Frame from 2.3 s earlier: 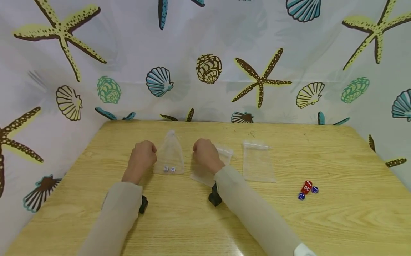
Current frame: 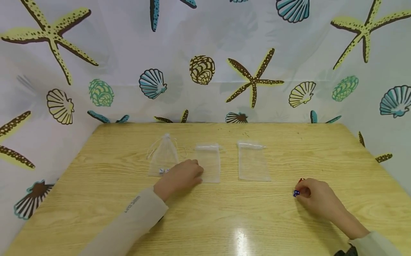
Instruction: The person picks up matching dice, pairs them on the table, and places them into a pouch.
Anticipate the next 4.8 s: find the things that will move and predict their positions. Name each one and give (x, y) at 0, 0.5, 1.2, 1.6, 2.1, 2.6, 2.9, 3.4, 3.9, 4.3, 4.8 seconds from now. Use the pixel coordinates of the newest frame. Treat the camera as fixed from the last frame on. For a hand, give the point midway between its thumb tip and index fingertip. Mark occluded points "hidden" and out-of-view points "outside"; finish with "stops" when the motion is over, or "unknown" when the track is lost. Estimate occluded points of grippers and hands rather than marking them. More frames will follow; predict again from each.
blue die: (296, 193) (296, 193) (281, 189) (250, 190) (218, 198) (214, 204) stops
right hand: (275, 188) (275, 189) (262, 184) (235, 185) (208, 192) (203, 198) (205, 196) (242, 185) (278, 182) (291, 181) (289, 183)

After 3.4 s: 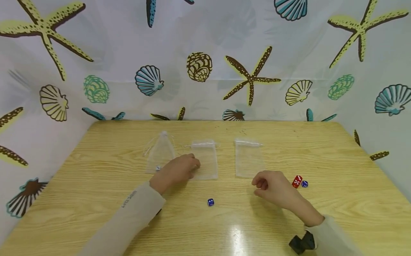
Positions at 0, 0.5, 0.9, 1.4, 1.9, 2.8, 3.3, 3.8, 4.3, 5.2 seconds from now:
blue die: (305, 184) (305, 184) (305, 184) (305, 184) (307, 183) (254, 180) (230, 190) (219, 199) (219, 202) (218, 202)
right hand: (239, 183) (274, 180) (287, 179) (285, 181) (286, 179) (239, 177) (218, 184) (208, 194) (208, 194) (218, 178)

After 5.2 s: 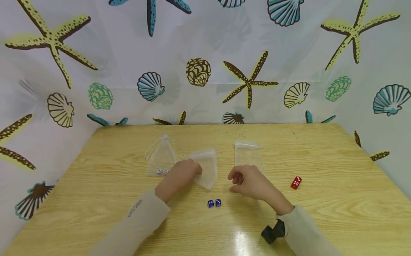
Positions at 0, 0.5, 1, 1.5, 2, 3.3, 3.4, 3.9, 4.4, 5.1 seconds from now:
sheer white drawstring pouch: (205, 168) (207, 160) (211, 160) (216, 164) (220, 166) (220, 167) (220, 167) (217, 170) (216, 167) (221, 160)
left hand: (188, 169) (189, 162) (193, 164) (196, 168) (201, 169) (188, 147) (189, 147) (193, 154) (195, 154) (201, 159)
right hand: (217, 179) (219, 166) (220, 153) (221, 149) (218, 153) (218, 153) (217, 154) (216, 155) (220, 149) (217, 155)

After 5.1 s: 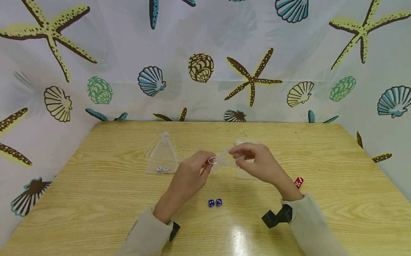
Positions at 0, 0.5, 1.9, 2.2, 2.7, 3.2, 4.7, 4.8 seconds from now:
blue die: (219, 203) (219, 203) (219, 203) (219, 203) (219, 203) (219, 203) (230, 178) (231, 173)
right hand: (219, 154) (218, 154) (210, 160) (211, 161) (216, 176) (211, 189) (216, 175) (217, 170)

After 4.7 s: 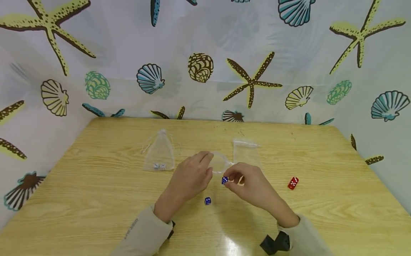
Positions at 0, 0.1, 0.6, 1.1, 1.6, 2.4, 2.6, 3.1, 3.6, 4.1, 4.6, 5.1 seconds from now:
sheer white drawstring pouch: (219, 162) (219, 162) (222, 163) (223, 168) (223, 168) (222, 165) (221, 165) (219, 165) (220, 165) (221, 165) (227, 169) (227, 173)
blue die: (207, 201) (207, 201) (207, 201) (207, 201) (207, 201) (207, 201) (207, 201) (208, 200) (208, 204) (221, 184) (227, 172) (227, 177)
blue die: (225, 180) (226, 175) (224, 167) (222, 162) (224, 163) (224, 160) (223, 159) (222, 157) (221, 157) (221, 159) (229, 163) (229, 165)
left hand: (201, 158) (202, 158) (205, 160) (207, 161) (207, 161) (206, 160) (204, 160) (202, 161) (203, 161) (204, 162) (211, 165) (214, 168)
right hand: (211, 176) (213, 171) (212, 164) (213, 166) (213, 166) (210, 186) (206, 189) (199, 195) (199, 197) (210, 179) (216, 168) (215, 170)

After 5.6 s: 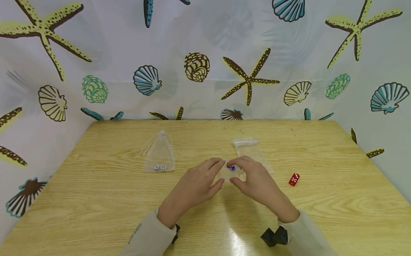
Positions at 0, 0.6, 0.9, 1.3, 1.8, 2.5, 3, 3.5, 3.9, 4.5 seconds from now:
sheer white drawstring pouch: (229, 172) (228, 168) (227, 168) (227, 166) (226, 165) (225, 164) (224, 163) (223, 163) (218, 165) (211, 170)
blue die: (233, 169) (229, 167) (229, 167) (229, 166) (228, 168) (229, 167) (233, 167) (231, 168) (226, 170) (219, 182)
blue die: (229, 166) (224, 164) (224, 164) (225, 164) (224, 167) (224, 166) (228, 167) (227, 168) (221, 171) (214, 182)
left hand: (212, 167) (209, 163) (209, 162) (202, 159) (202, 157) (196, 157) (189, 155) (182, 153) (177, 151) (167, 147)
right hand: (216, 168) (228, 158) (226, 162) (227, 162) (229, 161) (232, 159) (237, 156) (241, 155) (244, 153) (235, 148)

